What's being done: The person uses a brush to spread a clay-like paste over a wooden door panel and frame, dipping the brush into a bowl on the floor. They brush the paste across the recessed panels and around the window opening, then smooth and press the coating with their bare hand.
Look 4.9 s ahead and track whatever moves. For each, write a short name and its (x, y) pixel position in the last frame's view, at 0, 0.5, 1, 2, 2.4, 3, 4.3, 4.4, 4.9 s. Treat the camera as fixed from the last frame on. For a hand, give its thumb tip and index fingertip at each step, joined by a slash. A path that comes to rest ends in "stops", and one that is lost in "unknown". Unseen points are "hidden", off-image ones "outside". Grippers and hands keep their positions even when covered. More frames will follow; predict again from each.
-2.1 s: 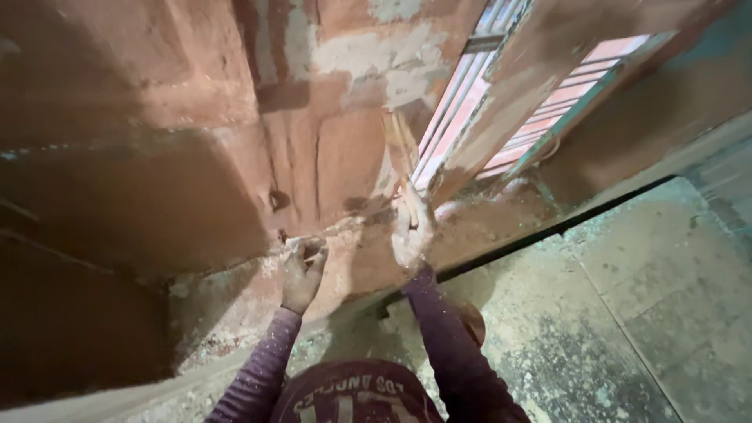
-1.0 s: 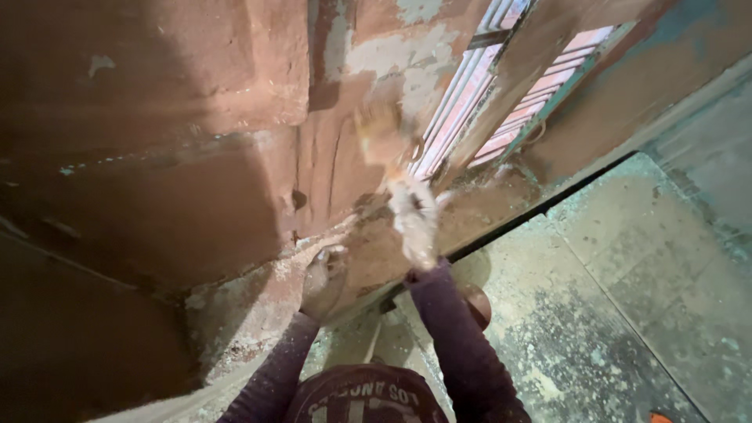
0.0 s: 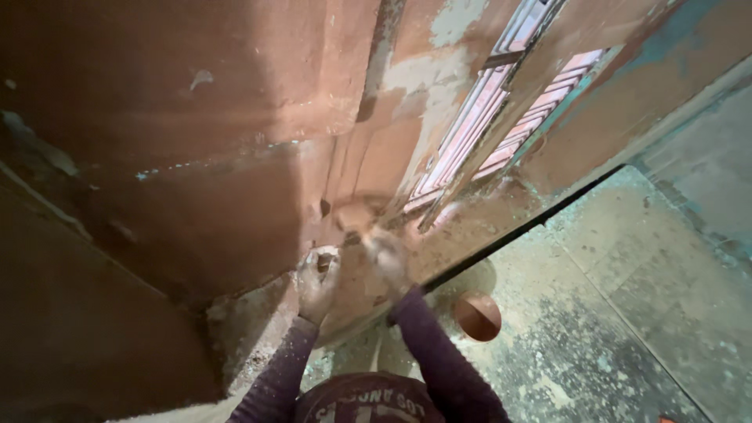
wide flat paintbrush: (362, 226) (374, 230) (388, 235) (404, 182) (427, 114) (405, 185) (424, 179) (428, 184) (412, 195)
left hand: (334, 260)/(332, 255) (321, 255)/(335, 252) (354, 263)/(358, 260) (362, 272)/(359, 266) (359, 278)/(355, 272) (360, 279)/(356, 274) (378, 275)/(375, 271) (375, 274)/(371, 271) (369, 276)/(367, 272)
right hand: (379, 241)/(374, 224) (397, 221)/(395, 212) (430, 200)/(404, 204) (425, 208)/(414, 187) (441, 182)/(439, 159) (431, 197)/(420, 176) (439, 195)/(427, 178) (440, 196)/(428, 179) (424, 205)/(417, 195)

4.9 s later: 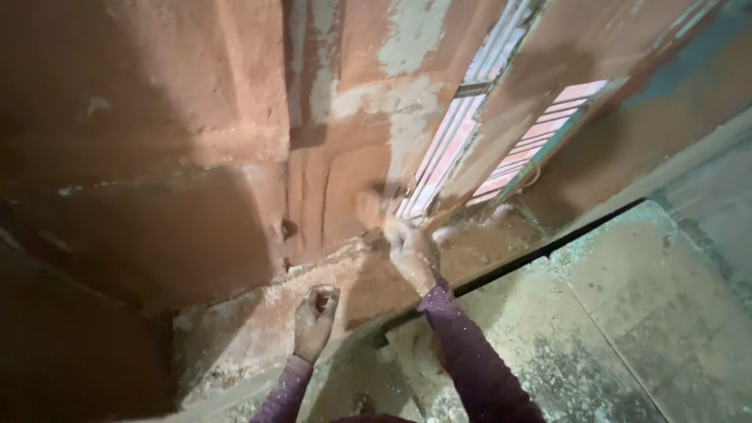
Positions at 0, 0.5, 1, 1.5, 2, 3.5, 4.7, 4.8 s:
wide flat paintbrush: (378, 217) (351, 241) (374, 174) (412, 315) (464, 372) (456, 366) (465, 358) (463, 357)
left hand: (334, 296)/(333, 292) (322, 300)/(325, 294) (317, 296)/(319, 296) (373, 331)/(374, 327) (420, 387)/(417, 376) (426, 388)/(434, 367) (423, 382)/(434, 356) (429, 383)/(440, 354)
right hand: (388, 229)/(384, 218) (369, 263)/(365, 246) (386, 222)/(390, 205) (411, 323)/(420, 320) (463, 374)/(472, 378) (452, 377)/(449, 369) (460, 359)/(456, 354) (462, 364)/(460, 355)

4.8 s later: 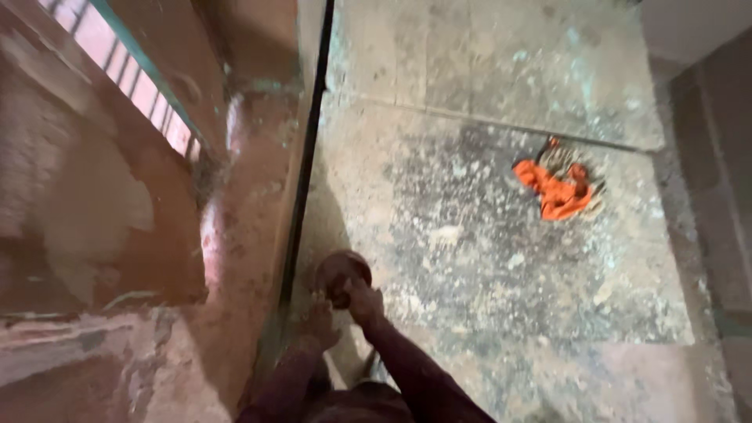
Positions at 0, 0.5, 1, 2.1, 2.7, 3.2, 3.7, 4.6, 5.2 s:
wide flat paintbrush: (344, 282) (369, 299) (368, 294) (366, 309) (249, 362) (147, 364) (60, 381) (60, 378) (119, 361)
left hand: (345, 327)/(330, 294) (370, 294)/(349, 260) (363, 276)/(331, 254) (359, 361)/(318, 340) (283, 379)/(289, 357) (198, 404)/(206, 390) outside/(155, 405) (161, 407)/(136, 399) (163, 403)/(137, 399)
right hand: (349, 290)/(341, 282) (391, 313)/(371, 299) (380, 286)/(377, 297) (390, 311)/(384, 300) (312, 387)/(298, 386) (199, 391)/(180, 366) (109, 387)/(73, 369) (108, 383)/(69, 363) (138, 357)/(119, 343)

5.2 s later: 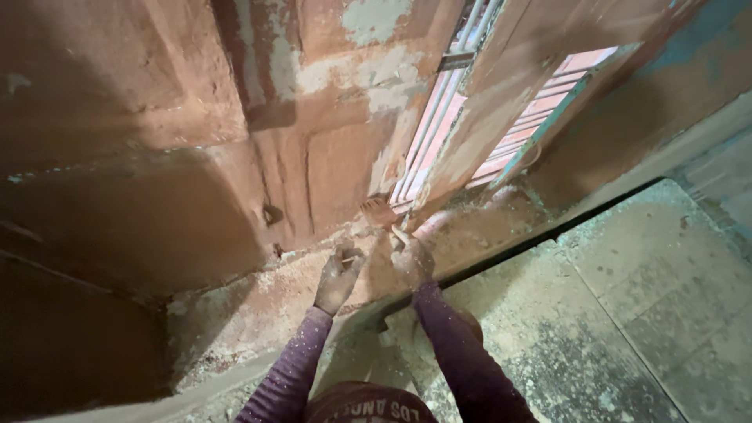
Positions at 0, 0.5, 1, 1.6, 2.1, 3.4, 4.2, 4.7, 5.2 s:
wide flat paintbrush: (384, 219) (385, 233) (389, 218) (386, 230) (395, 181) (382, 166) (384, 199) (404, 171) (424, 138)
left hand: (362, 257)/(354, 243) (367, 263)/(357, 253) (371, 275)/(361, 261) (372, 277)/(360, 265) (374, 278)/(361, 267) (368, 272)/(362, 261) (360, 268)/(366, 260) (360, 269)/(364, 263) (365, 272)/(360, 266)
right hand: (392, 226)/(392, 213) (391, 238)/(393, 227) (396, 234)/(398, 229) (395, 237)/(396, 228) (408, 213)/(407, 201) (393, 203)/(394, 189) (386, 228)/(390, 212) (411, 209)/(413, 197) (429, 200)/(431, 188)

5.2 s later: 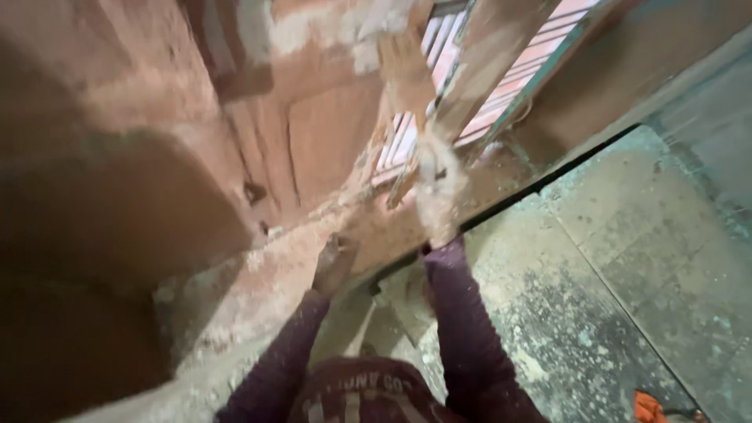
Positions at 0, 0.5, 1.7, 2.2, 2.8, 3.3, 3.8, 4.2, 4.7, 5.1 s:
wide flat paintbrush: (414, 96) (382, 128) (393, 113) (379, 195) (374, 203) (369, 215) (364, 205) (363, 199) (371, 193) (322, 248)
left hand: (357, 243)/(352, 237) (351, 227)/(347, 223) (345, 231)/(338, 222) (333, 233)/(329, 227) (346, 233)/(338, 226) (342, 233)/(336, 231) (339, 230)/(336, 228) (335, 235)/(336, 233) (328, 237)/(327, 236) (316, 233)/(309, 231)
right hand: (422, 165)/(424, 151) (396, 167)/(396, 155) (410, 160)/(409, 146) (388, 204)/(390, 198) (379, 201)/(383, 192) (372, 204)/(376, 196) (369, 208)/(370, 197) (367, 211)/(367, 197) (363, 204)/(365, 187) (332, 234)/(326, 224)

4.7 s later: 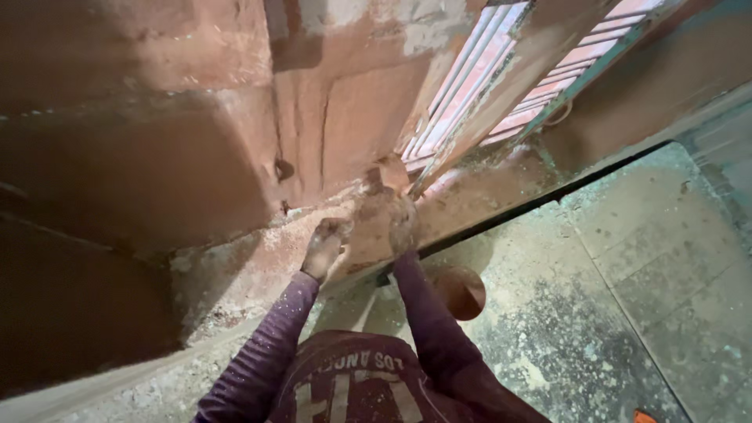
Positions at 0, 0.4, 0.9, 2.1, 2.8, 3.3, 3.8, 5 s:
wide flat paintbrush: (396, 182) (341, 233) (325, 240) (323, 238) (341, 226) (391, 201) (393, 183) (394, 199)
left hand: (349, 222)/(348, 221) (338, 217)/(331, 214) (314, 214)/(306, 211) (310, 208)/(307, 204) (315, 231)/(307, 232) (343, 246)/(329, 235) (341, 263)/(328, 256) (327, 226)/(338, 219)
right hand: (388, 193)/(390, 176) (353, 219)/(347, 209) (343, 233)/(339, 229) (332, 238)/(320, 235) (345, 228)/(337, 221) (369, 218)/(364, 204) (391, 204)/(392, 191) (402, 188)/(402, 179)

